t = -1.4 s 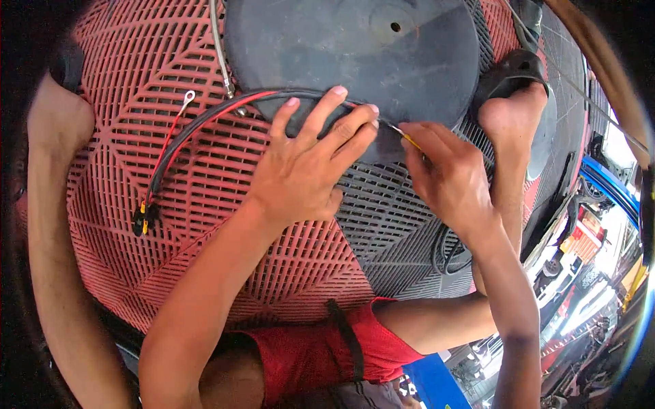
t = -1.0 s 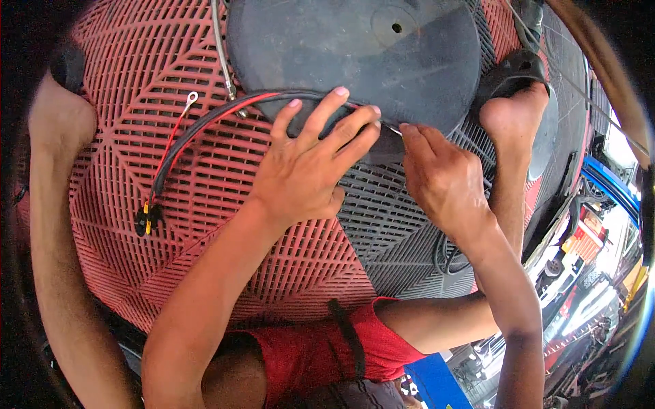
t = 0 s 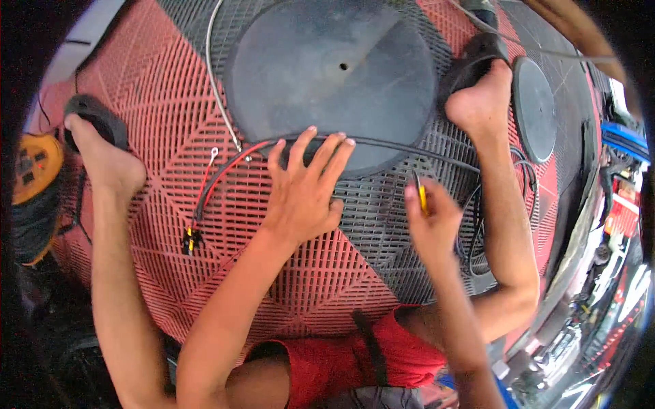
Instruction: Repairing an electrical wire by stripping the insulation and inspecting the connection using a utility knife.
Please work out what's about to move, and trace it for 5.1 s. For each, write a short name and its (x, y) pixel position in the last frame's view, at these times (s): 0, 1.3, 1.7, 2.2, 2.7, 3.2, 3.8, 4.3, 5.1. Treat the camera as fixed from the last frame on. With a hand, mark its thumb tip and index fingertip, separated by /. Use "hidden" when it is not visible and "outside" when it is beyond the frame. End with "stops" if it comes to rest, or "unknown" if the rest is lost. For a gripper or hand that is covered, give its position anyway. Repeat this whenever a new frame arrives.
black cable with red wires and connectors: (358, 141) (392, 328) (403, 333) (400, 336) (402, 337) (406, 338) (413, 344) (406, 341) (390, 308)
yellow utility knife: (423, 197) (420, 326) (422, 339) (415, 341) (419, 335) (420, 343) (425, 349) (422, 348) (435, 286)
left hand: (327, 198)/(347, 143) (386, 332)/(369, 325) (391, 347)/(382, 357) (386, 365)/(367, 358) (399, 366)/(397, 349) (403, 355)/(404, 341) (404, 362)/(403, 347) (394, 353)/(394, 341) (367, 342)/(360, 342)
right hand: (407, 194)/(410, 187) (397, 315)/(402, 324) (393, 354)/(394, 347) (391, 350)/(390, 348) (397, 347)/(395, 348) (405, 352)/(401, 351) (411, 359)/(402, 361) (410, 355)/(398, 357) (417, 277)/(403, 291)

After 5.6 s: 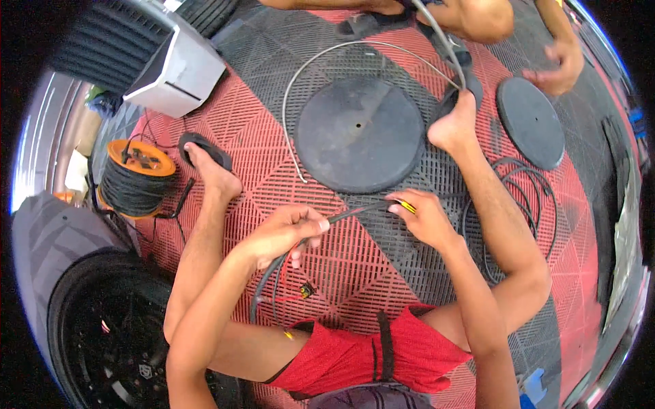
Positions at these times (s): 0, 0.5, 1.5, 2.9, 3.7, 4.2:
black cable with red wires and connectors: (348, 214) (323, 200) (366, 173) (372, 177) stops
yellow utility knife: (406, 207) (421, 199) (402, 184) (399, 185) (391, 191) (389, 187)
left hand: (324, 225)/(321, 233) (262, 233)/(261, 235) (363, 199)/(356, 169) (364, 212)/(355, 174) (357, 213)/(351, 177) (355, 210)/(352, 175)
right hand: (394, 208)/(389, 194) (407, 201)/(411, 192) (392, 186)/(398, 181) (389, 189)/(398, 182) (391, 196)/(397, 192) (392, 192)/(398, 190)

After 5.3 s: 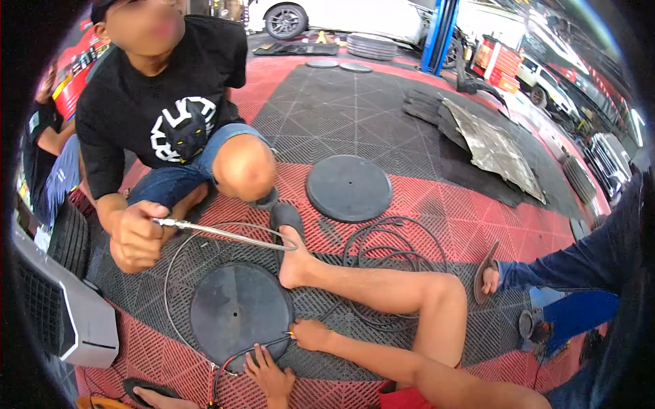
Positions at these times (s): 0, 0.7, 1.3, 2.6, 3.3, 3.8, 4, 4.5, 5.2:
yellow utility knife: (292, 334) (301, 326) (305, 325) (298, 319) (283, 335) stops
right hand: (296, 339)/(296, 332) (297, 330)/(300, 324) (302, 328)/(299, 323) (297, 326)/(296, 320) (290, 337)/(279, 332) (293, 338)/(280, 332) (294, 337)/(281, 331) (292, 339)/(281, 333) (296, 336)/(286, 333)

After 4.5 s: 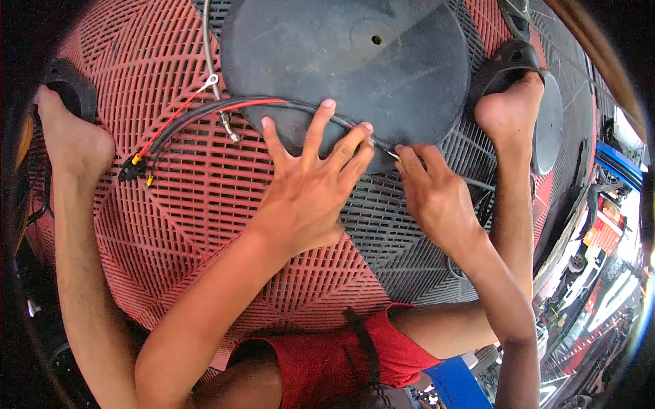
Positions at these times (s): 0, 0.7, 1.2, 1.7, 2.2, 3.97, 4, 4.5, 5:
black cable with red wires and connectors: (350, 123) (351, 125) (352, 123) (351, 123) (351, 124) (382, 140) stops
yellow utility knife: (397, 158) (398, 156) (403, 160) (395, 155) (410, 160) (426, 159) (424, 159) (423, 157) (432, 159)
left hand: (325, 213)/(364, 148) (324, 209)/(369, 147) (325, 206)/(368, 147) (324, 205)/(369, 148) (323, 203)/(368, 149) (338, 202)/(374, 140) (336, 202)/(372, 140) stops
right hand: (403, 176)/(403, 152) (414, 181)/(410, 160) (414, 177)/(410, 157) (407, 177)/(407, 158) (420, 181)/(416, 162) (413, 155)/(416, 147) (413, 155)/(415, 147) (412, 157)/(413, 146) (420, 161)/(423, 143)

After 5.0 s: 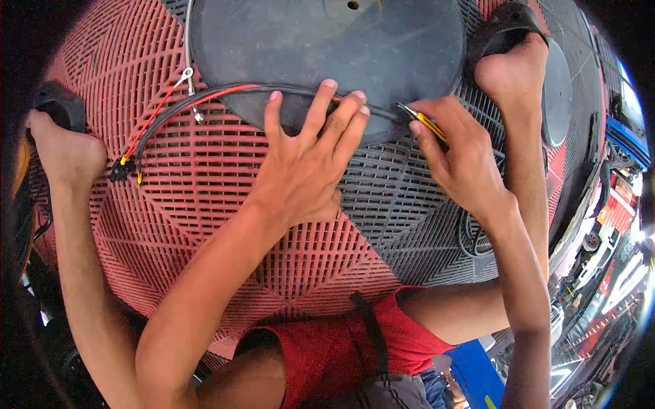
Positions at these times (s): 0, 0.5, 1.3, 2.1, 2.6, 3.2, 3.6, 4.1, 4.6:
black cable with red wires and connectors: (370, 109) (344, 102) (345, 99) (345, 98) (347, 100) (347, 98) (347, 102) (375, 112) (369, 111)
yellow utility knife: (430, 126) (398, 123) (400, 129) (395, 123) (412, 128) (397, 124) (431, 132) (422, 134) (409, 131)
left hand: (328, 182)/(359, 111) (327, 185)/(360, 120) (330, 171)/(360, 121) (330, 164)/(361, 123) (333, 164)/(363, 127) (330, 165)/(362, 123) (331, 166)/(363, 120) (337, 181)/(362, 110) (335, 184)/(358, 114)
right hand: (417, 128)/(418, 109) (401, 134)/(399, 117) (408, 140)/(405, 122) (412, 145)/(410, 130) (416, 142)/(414, 130) (414, 145)/(411, 132) (421, 134)/(418, 121) (412, 126)/(415, 115) (399, 125)/(402, 113)

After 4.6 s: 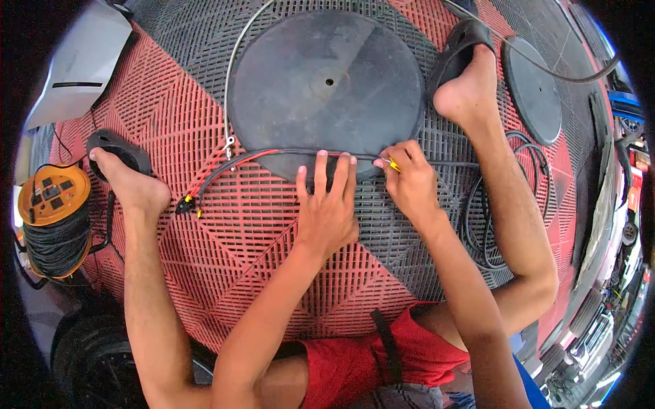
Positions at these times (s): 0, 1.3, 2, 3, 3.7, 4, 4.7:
black cable with red wires and connectors: (360, 156) (339, 153) stops
yellow utility knife: (394, 166) (352, 157) (355, 161) (352, 160) (355, 162) (364, 161) (355, 162)
right hand: (386, 163)/(386, 153) (382, 169)/(382, 158) (397, 176)/(394, 165) (390, 173)/(386, 161) (394, 176)/(392, 166) stops

